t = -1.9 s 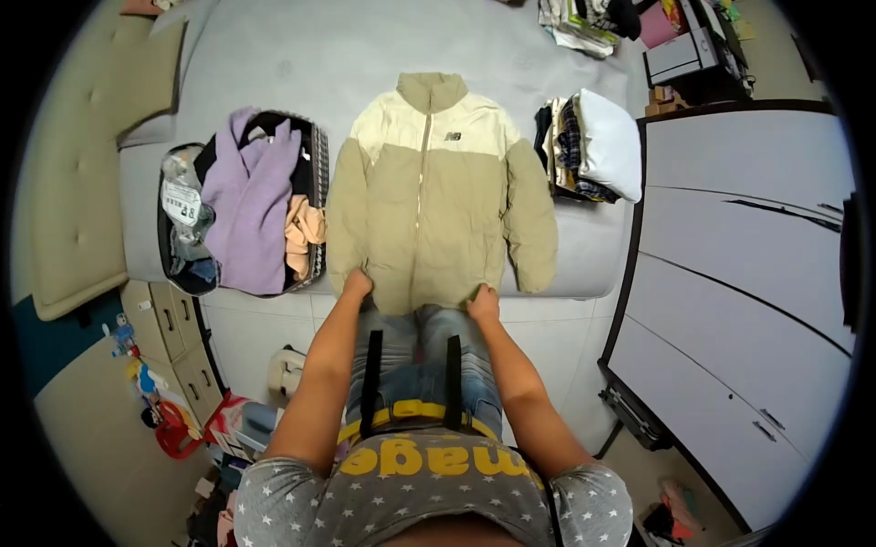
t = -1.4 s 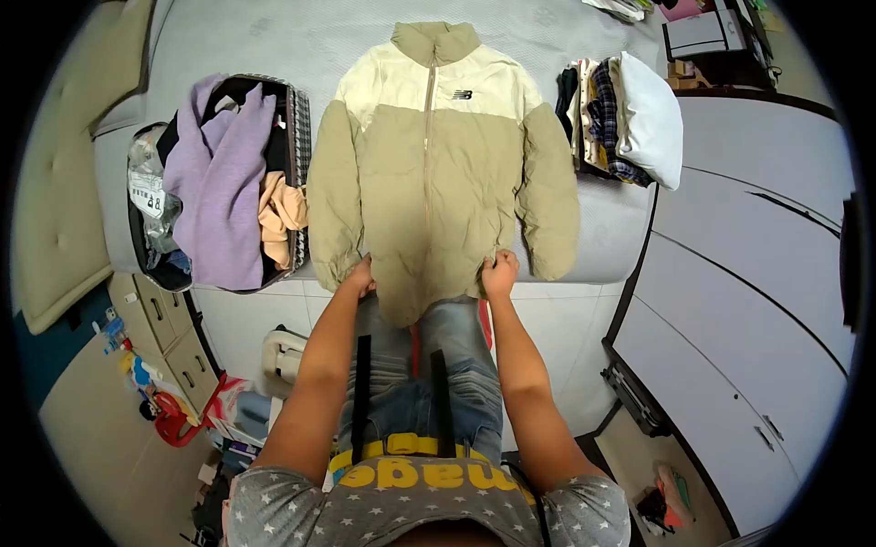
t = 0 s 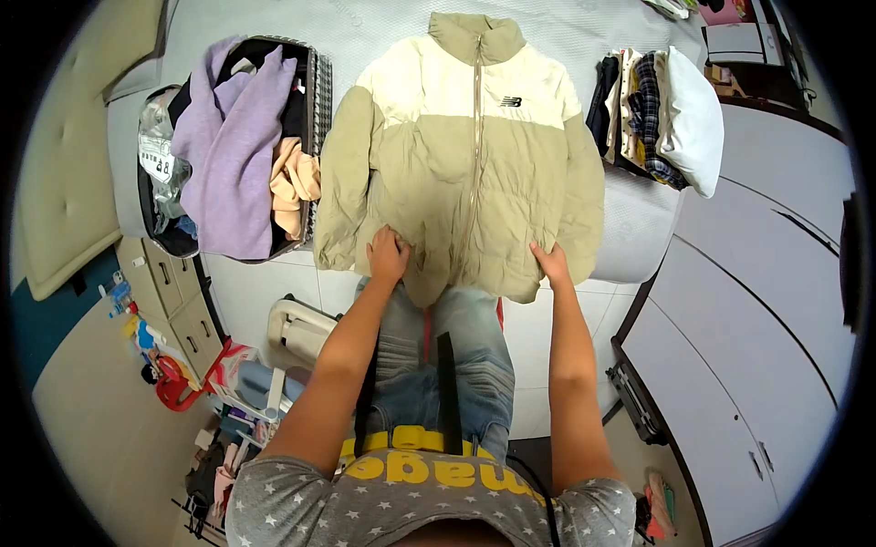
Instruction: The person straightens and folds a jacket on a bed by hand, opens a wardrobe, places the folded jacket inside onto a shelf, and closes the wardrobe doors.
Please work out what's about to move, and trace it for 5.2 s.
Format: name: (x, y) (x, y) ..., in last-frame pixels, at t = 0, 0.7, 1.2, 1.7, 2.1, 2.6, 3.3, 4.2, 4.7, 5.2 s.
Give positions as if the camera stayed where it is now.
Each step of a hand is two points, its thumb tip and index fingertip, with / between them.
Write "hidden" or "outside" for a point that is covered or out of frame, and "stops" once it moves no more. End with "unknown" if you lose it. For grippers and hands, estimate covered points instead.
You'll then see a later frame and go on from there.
olive and cream puffer jacket: (465, 164) (463, 194) (464, 170) (455, 173) (429, 180) (468, 168) (469, 167) (511, 188) (561, 223) (540, 197)
left hand: (404, 245)/(396, 233) (342, 257)/(348, 261) (354, 232)/(334, 233) (314, 252)/(314, 250) (198, 240)/(218, 224) (406, 193)/(389, 162) (375, 167)/(381, 138) (497, 182)/(513, 154) (510, 194)/(526, 166) (500, 205)/(523, 176)
right hand: (530, 248)/(540, 238) (551, 277)/(553, 268) (519, 215)/(530, 200) (454, 234)/(463, 207) (260, 325)/(256, 253) (542, 181)/(560, 174) (542, 136)/(566, 136) (593, 278)/(598, 278) (745, 310)/(746, 312) (784, 363)/(777, 357)

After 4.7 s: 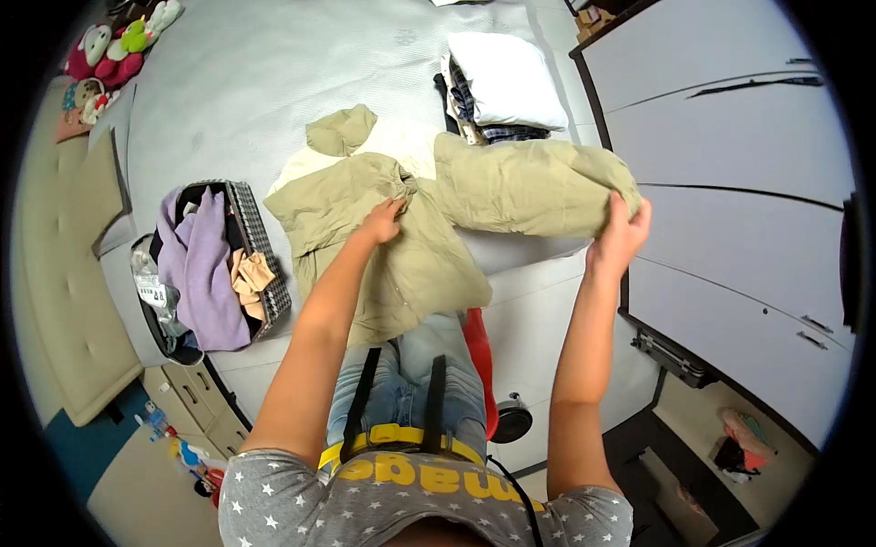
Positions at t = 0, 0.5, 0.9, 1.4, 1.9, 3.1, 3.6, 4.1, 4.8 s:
olive and cream puffer jacket: (390, 226) (362, 216) (340, 214) (351, 219) (368, 221) (345, 208) (356, 180) (348, 170) (356, 165)
left hand: (393, 225)/(398, 198) (385, 236)/(397, 206) (387, 227)/(399, 208) (279, 215)/(282, 219) (303, 254)/(283, 252) (224, 233)/(232, 221) (288, 207)/(277, 212) (265, 187)/(260, 198) (339, 157)/(336, 141)
right hand: (612, 194)/(617, 195) (669, 204)/(662, 207) (352, 215)/(392, 193) (411, 216)/(411, 183) (446, 234)/(464, 206) (484, 154)/(475, 153) (437, 179)/(460, 176) (446, 152)/(457, 163) (382, 135)/(401, 115)

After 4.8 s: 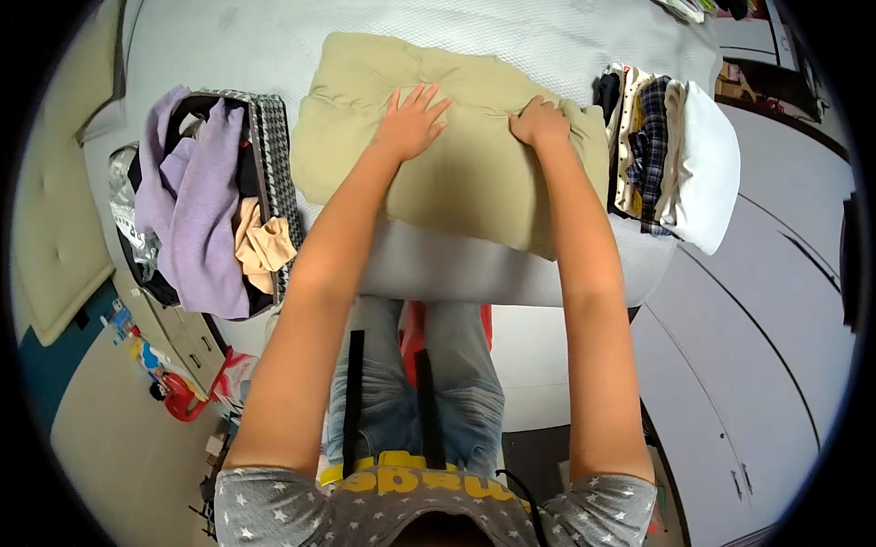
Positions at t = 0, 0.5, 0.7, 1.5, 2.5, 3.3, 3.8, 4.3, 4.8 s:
olive and cream puffer jacket: (458, 144) (436, 151) (427, 177) (442, 202) (461, 176) (462, 169) (454, 163) (456, 197) (451, 282)
left hand: (441, 125)/(445, 99) (382, 201)/(401, 196) (357, 188)/(378, 183) (322, 246)/(339, 236) (412, 213)/(400, 182) (362, 173)/(359, 163) (447, 203)/(464, 203) (451, 171)/(451, 152) (367, 261)/(375, 251)
right hand: (510, 119)/(542, 100) (463, 120)/(481, 93) (488, 178)/(489, 168) (543, 179)/(541, 149) (506, 179)/(547, 169) (507, 150)/(541, 133) (469, 79)/(486, 23) (486, 182)/(466, 166) (457, 348)/(454, 340)

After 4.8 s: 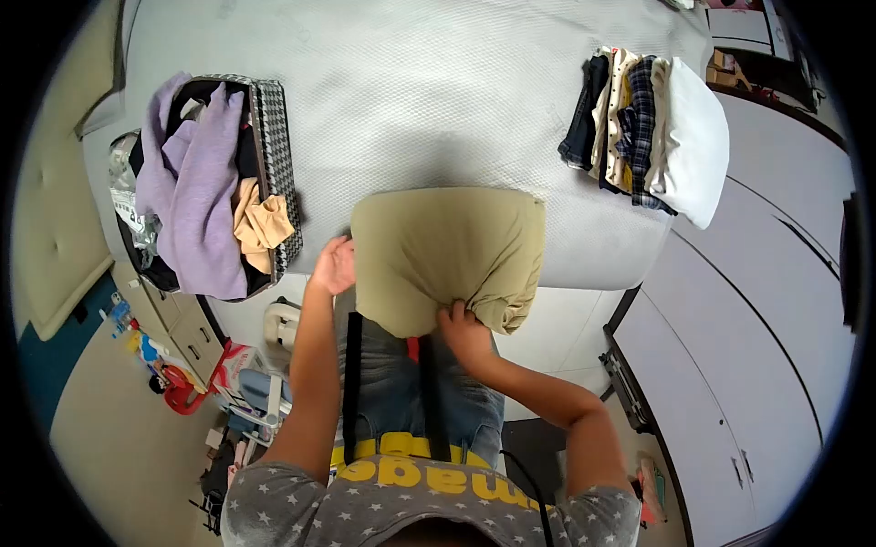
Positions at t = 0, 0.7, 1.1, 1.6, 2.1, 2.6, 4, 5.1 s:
olive and cream puffer jacket: (446, 256) (447, 246) (451, 228) (454, 240) (531, 414) (620, 477) (723, 443) (683, 460)
white wardrobe door: (691, 444) (691, 444) (691, 444) (691, 444) (691, 444) (691, 444) (709, 510) outside
left hand: (363, 236)/(371, 227) (427, 261)/(435, 237) (429, 245)/(439, 225) (425, 259)/(437, 235) (479, 441)/(533, 447) (629, 458)/(641, 447) (733, 437)/(736, 434) (686, 460)/(690, 457)
right hand: (453, 322)/(449, 314) (478, 247)/(490, 224) (480, 228)/(488, 209) (492, 264)/(516, 252) (518, 415)/(534, 402) (632, 488)/(656, 489) (717, 488)/(717, 485) (687, 460)/(695, 463)

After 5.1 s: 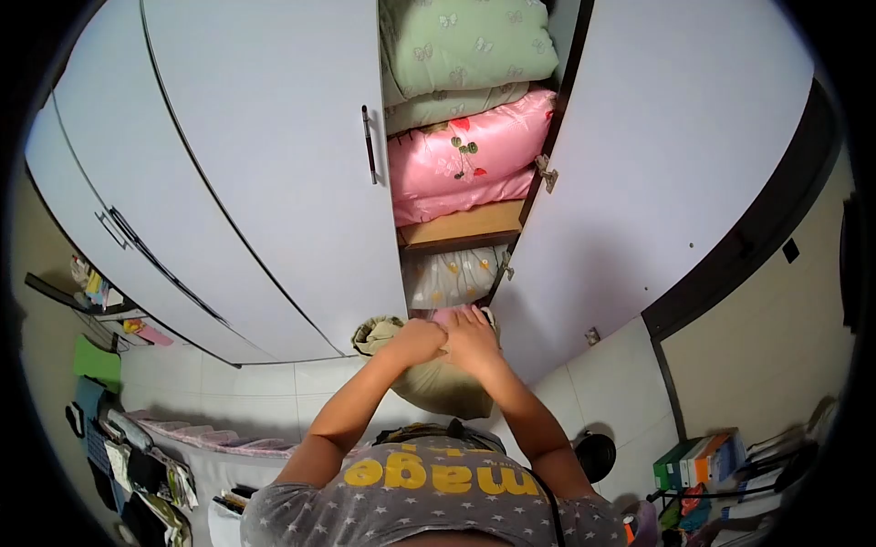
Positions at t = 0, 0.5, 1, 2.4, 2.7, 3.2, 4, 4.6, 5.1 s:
olive and cream puffer jacket: (438, 376) (438, 385) (447, 368) (360, 402) (390, 389) (412, 392) (419, 384) (460, 357) (460, 303)
white wardrobe door: (287, 164) (287, 164) (287, 151) (182, 293) (259, 355) stops
left hand: (444, 353)/(439, 342) (460, 373)/(458, 361) (389, 161)/(374, 158) (193, 349)/(156, 355) (299, 353)/(254, 358) (397, 305)/(430, 317) (391, 341)/(413, 350) (411, 372)/(417, 375) (419, 329)/(416, 327)
right hand: (446, 344)/(446, 312) (462, 380)/(469, 364) (476, 368)/(483, 359) (407, 383)/(413, 371) (435, 375)/(438, 363) (487, 343)/(479, 327) (486, 402)/(488, 356) (490, 365)/(486, 364) (489, 324)/(492, 327)

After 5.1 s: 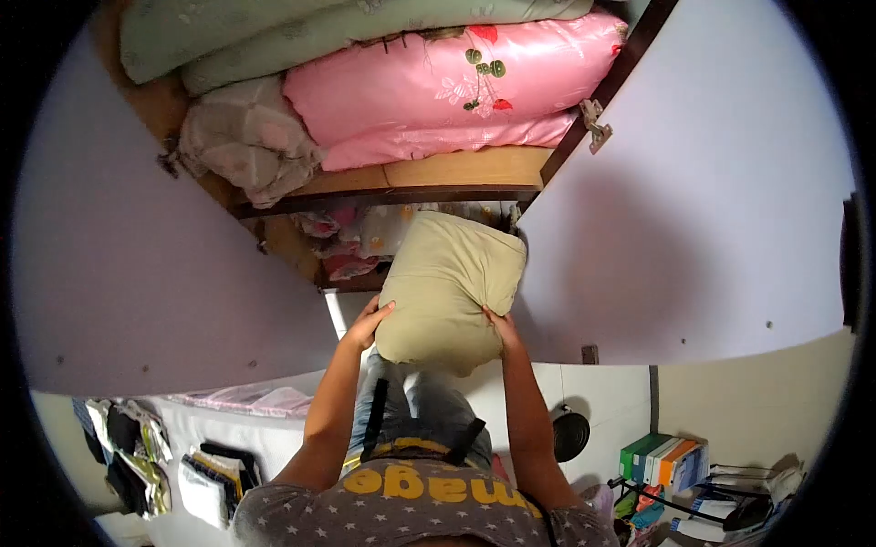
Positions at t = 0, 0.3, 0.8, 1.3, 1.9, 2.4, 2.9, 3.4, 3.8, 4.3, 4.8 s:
olive and cream puffer jacket: (449, 291) (441, 274) (401, 287) (422, 245) (430, 203) (429, 181) (432, 213) (432, 213) hidden hidden hidden
white wardrobe door: (705, 219) (705, 219) (705, 219) (705, 219) (705, 219) (705, 219) (705, 219) (705, 219) (705, 219) (705, 219) (679, 181)
white wardrobe door: (144, 260) (144, 260) (144, 260) (144, 260) (144, 260) (144, 260) (144, 260) (144, 260) (144, 260) (144, 260) (131, 246)
grey quilt with orange bear print: (390, 228) (390, 228) (390, 228) (390, 228) (390, 228) (390, 228) (390, 228) (418, 211) (426, 221) (433, 230) (433, 230)
left hand: (394, 303)/(392, 293) (399, 286)/(395, 272) (390, 280)/(383, 255) (404, 223)/(395, 202) (414, 157)/(406, 146) (406, 263)/(411, 246) (401, 272)/(396, 258) (409, 215)/(408, 196) (403, 246)/(400, 228) (376, 313)/(365, 289) (286, 380)/(257, 374)
right hand: (483, 304)/(486, 302) (474, 297)/(481, 290) (457, 292)/(464, 284) (475, 210)/(487, 197) (433, 210)/(448, 199) (451, 161)/(464, 147) (445, 263)/(465, 259) (440, 193)/(465, 184) (441, 234)/(465, 228) (476, 346)/(480, 341) (537, 352)/(542, 341)

